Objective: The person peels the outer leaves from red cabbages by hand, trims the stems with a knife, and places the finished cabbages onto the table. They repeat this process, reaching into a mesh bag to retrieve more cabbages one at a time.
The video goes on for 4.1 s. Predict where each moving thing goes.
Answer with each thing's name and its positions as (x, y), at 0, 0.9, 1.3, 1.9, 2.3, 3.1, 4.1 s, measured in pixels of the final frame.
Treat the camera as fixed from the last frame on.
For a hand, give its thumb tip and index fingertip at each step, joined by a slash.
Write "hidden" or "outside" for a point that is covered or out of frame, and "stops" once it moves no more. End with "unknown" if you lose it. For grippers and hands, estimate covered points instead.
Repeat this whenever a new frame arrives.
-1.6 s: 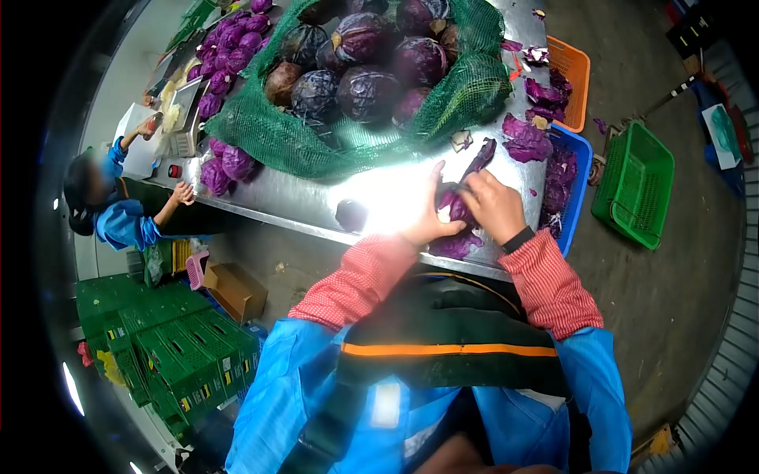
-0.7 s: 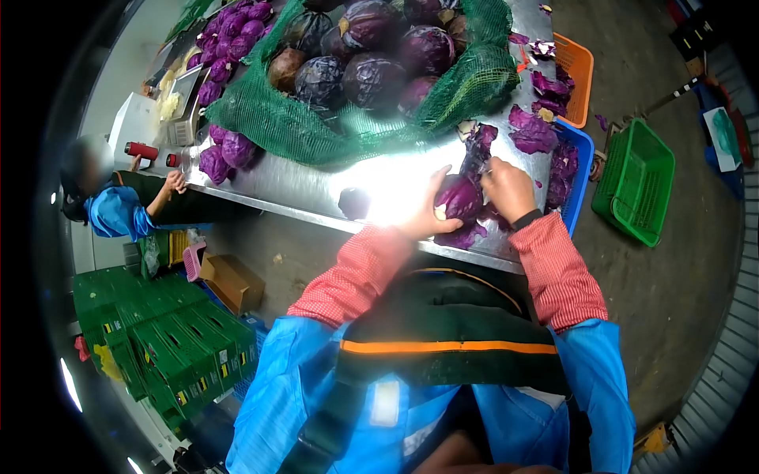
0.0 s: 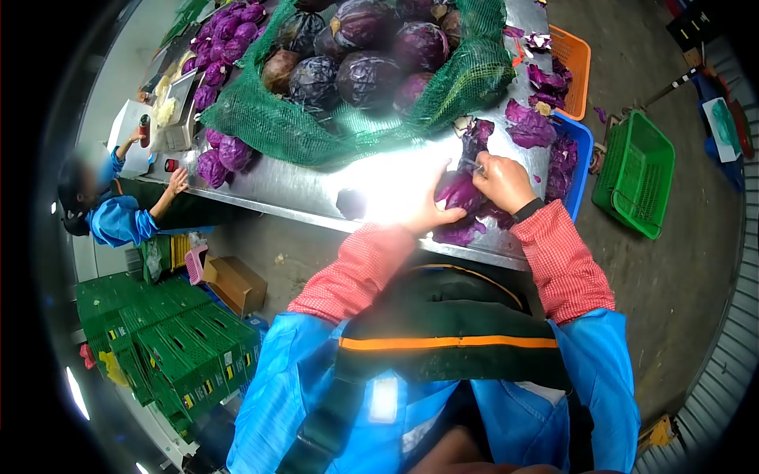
red cabbage: (458, 193) (452, 169) (448, 169) (434, 184) (433, 201) (429, 200) (424, 197)
curved knife: (473, 164) (471, 146) (465, 170) (447, 166) (475, 141) (436, 176) (450, 184)
left hand: (458, 212)/(449, 165) (464, 188)/(450, 143) (463, 179)/(440, 144) (453, 204)/(431, 156) (443, 225)/(422, 177) (433, 222)/(416, 169) (436, 216)/(415, 175)
right hand: (480, 171)/(487, 168) (481, 175)/(482, 168) (481, 195)/(486, 196) (447, 174)/(460, 162) (472, 169)/(489, 151) (437, 185)/(438, 170) (452, 199)/(462, 194)

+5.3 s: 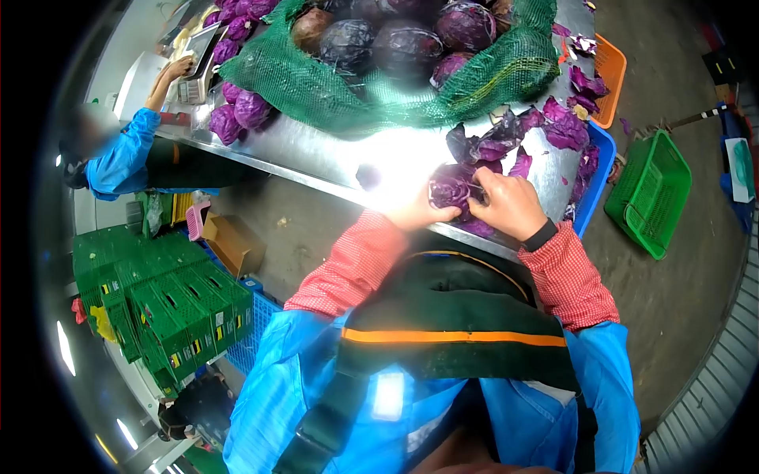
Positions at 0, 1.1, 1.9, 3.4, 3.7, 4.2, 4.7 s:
red cabbage: (452, 191) (448, 191) (484, 177) (480, 169) (484, 160) (482, 179) (464, 179)
curved knife: (470, 184) (520, 146) (510, 181) (502, 177) (508, 162) (515, 144) (488, 149)
left hand: (458, 214)/(451, 170) (459, 204)/(448, 166) (492, 202)/(479, 148) (498, 193)/(470, 137) (507, 184)/(479, 135) (485, 204)/(474, 144) (479, 197)/(457, 151)
right hand: (475, 196)/(483, 183) (518, 173)/(532, 166) (519, 204)/(527, 207) (516, 204)/(523, 207) (523, 188)/(531, 191) (512, 157)/(521, 151) (483, 174)/(490, 160)

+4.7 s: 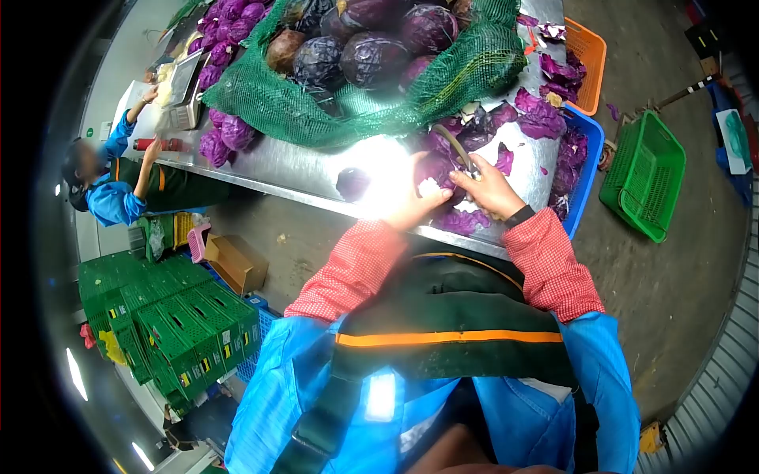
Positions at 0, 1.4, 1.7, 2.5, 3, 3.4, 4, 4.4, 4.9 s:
red cabbage: (435, 179) (428, 188) (440, 177) (442, 180) (443, 179) (457, 174) (460, 161) (453, 167) (448, 180)
curved knife: (458, 147) (505, 150) (462, 147) (510, 148) (491, 142) (480, 149) (481, 160) (486, 136) (488, 142)
left hand: (450, 195)/(427, 152) (419, 177)/(416, 163) (438, 169)/(427, 155) (439, 185)/(421, 162) (444, 179)/(425, 163) (466, 193)/(448, 145) (481, 176)/(446, 138) (467, 186)/(439, 146) (454, 199)/(435, 150)
right hand: (453, 172)/(462, 158) (502, 164)/(512, 164) (463, 172)/(475, 159) (498, 167)/(512, 163) (488, 173)/(505, 163) (489, 177)/(493, 175) (499, 183)/(507, 184) (477, 161)/(498, 148) (488, 166)/(498, 162)

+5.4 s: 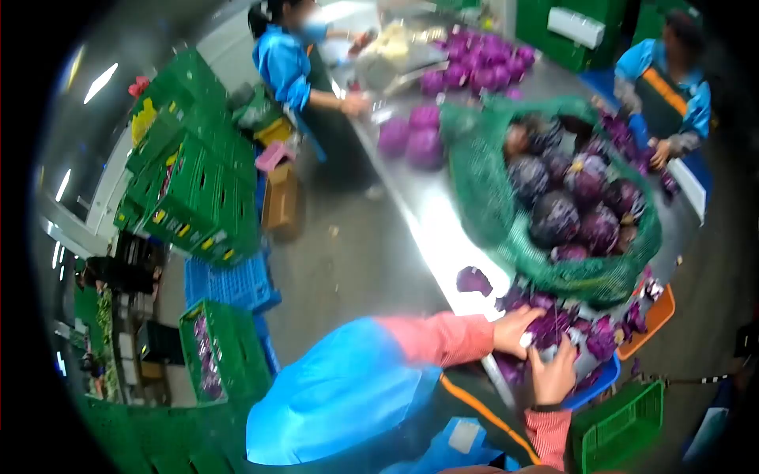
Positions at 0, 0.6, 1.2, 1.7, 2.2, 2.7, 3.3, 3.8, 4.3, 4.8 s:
red cabbage: (543, 328) (529, 336) (526, 340) (530, 341) (531, 338) (539, 337) (531, 340) (530, 336) (533, 335) (539, 339)
curved knife: (557, 332) (576, 327) (574, 326) (548, 321) (541, 325) (547, 337) (559, 325) (543, 360) (543, 364) (554, 337)
left hand: (528, 353)/(545, 310) (512, 364)/(539, 316) (511, 364)/(541, 315) (514, 362)/(544, 313) (516, 362)/(549, 315) (520, 362)/(551, 314) (519, 362)/(546, 316) (525, 356)/(539, 312) stops
right hand: (536, 348)/(567, 334) (566, 336)/(569, 341) (567, 338)/(568, 339) (532, 342)/(545, 336) (533, 349)/(547, 341) (540, 348)/(550, 346) (553, 336)/(560, 333) (546, 383)/(549, 390) (544, 386)/(547, 392) (541, 346)/(557, 336)

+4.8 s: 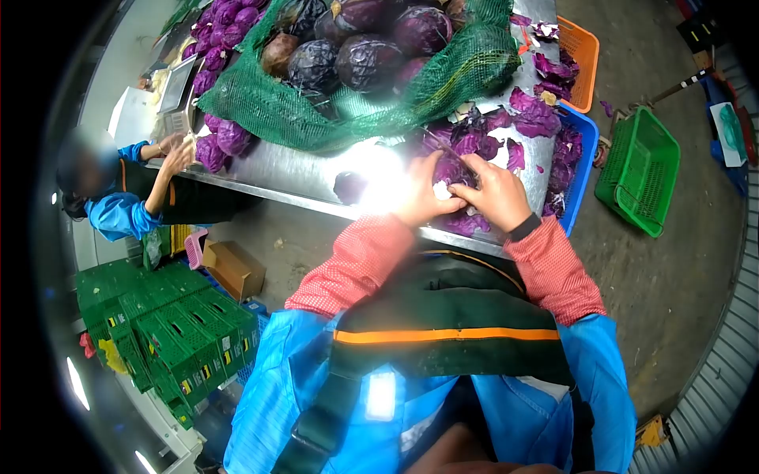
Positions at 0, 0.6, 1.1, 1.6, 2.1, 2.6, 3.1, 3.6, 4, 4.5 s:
red cabbage: (451, 178) (439, 184) (437, 186) (443, 175) (463, 186) (456, 178) (448, 179) (446, 170) (449, 181) (444, 172)
curved knife: (461, 164) (496, 114) (499, 120) (450, 187) (504, 163) (513, 153) (477, 200) (555, 179) (468, 154) (494, 136)
left hand: (459, 203)/(437, 151) (443, 207)/(433, 152) (447, 200)/(430, 156) (445, 174)/(439, 154) (465, 195)/(458, 142) (436, 164)/(446, 142) (440, 159)/(442, 151) (406, 138)/(442, 139) (416, 146)/(448, 150) (399, 145)/(454, 155)
right hand: (456, 185)/(465, 160) (489, 147)/(496, 149) (497, 150)/(506, 150) (465, 202)/(472, 165) (485, 194)/(507, 145) (503, 168)/(514, 144) (473, 213)/(473, 194) (522, 243)/(530, 225) (479, 191)/(476, 155) (484, 189)/(503, 137)

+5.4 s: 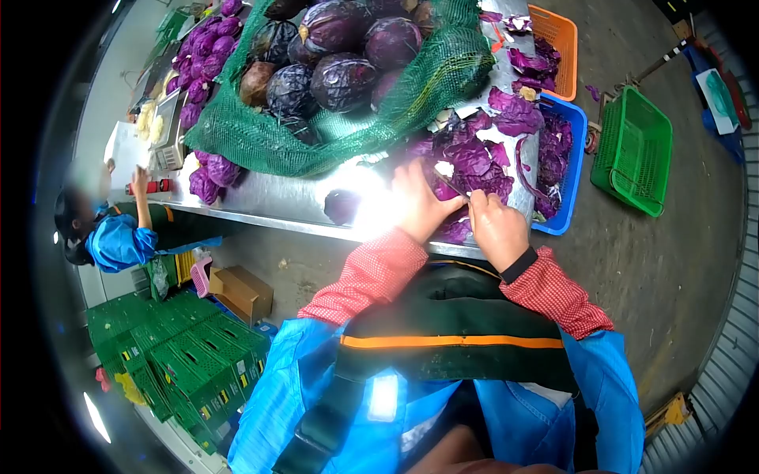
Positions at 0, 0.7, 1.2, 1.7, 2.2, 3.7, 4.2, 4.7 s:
red cabbage: (436, 184) (440, 171) (426, 194) (426, 195) (431, 198) (415, 193) (411, 193) (407, 200)
curved knife: (452, 185) (453, 151) (436, 143) (452, 193) (453, 195) (457, 148) (422, 176) (418, 162)
left hand: (455, 199)/(418, 159) (463, 192)/(421, 156) (438, 209)/(405, 171) (439, 209)/(411, 170) (442, 215)/(414, 167) (434, 214)/(396, 172) (424, 217)/(396, 177) (416, 218)/(389, 180)
right hand: (475, 203)/(482, 206) (482, 167)/(488, 167) (442, 176)/(449, 166) (481, 209)/(492, 209) (475, 211)/(486, 212) (455, 175)/(462, 169) (424, 198)/(431, 186) (423, 185)/(430, 176)

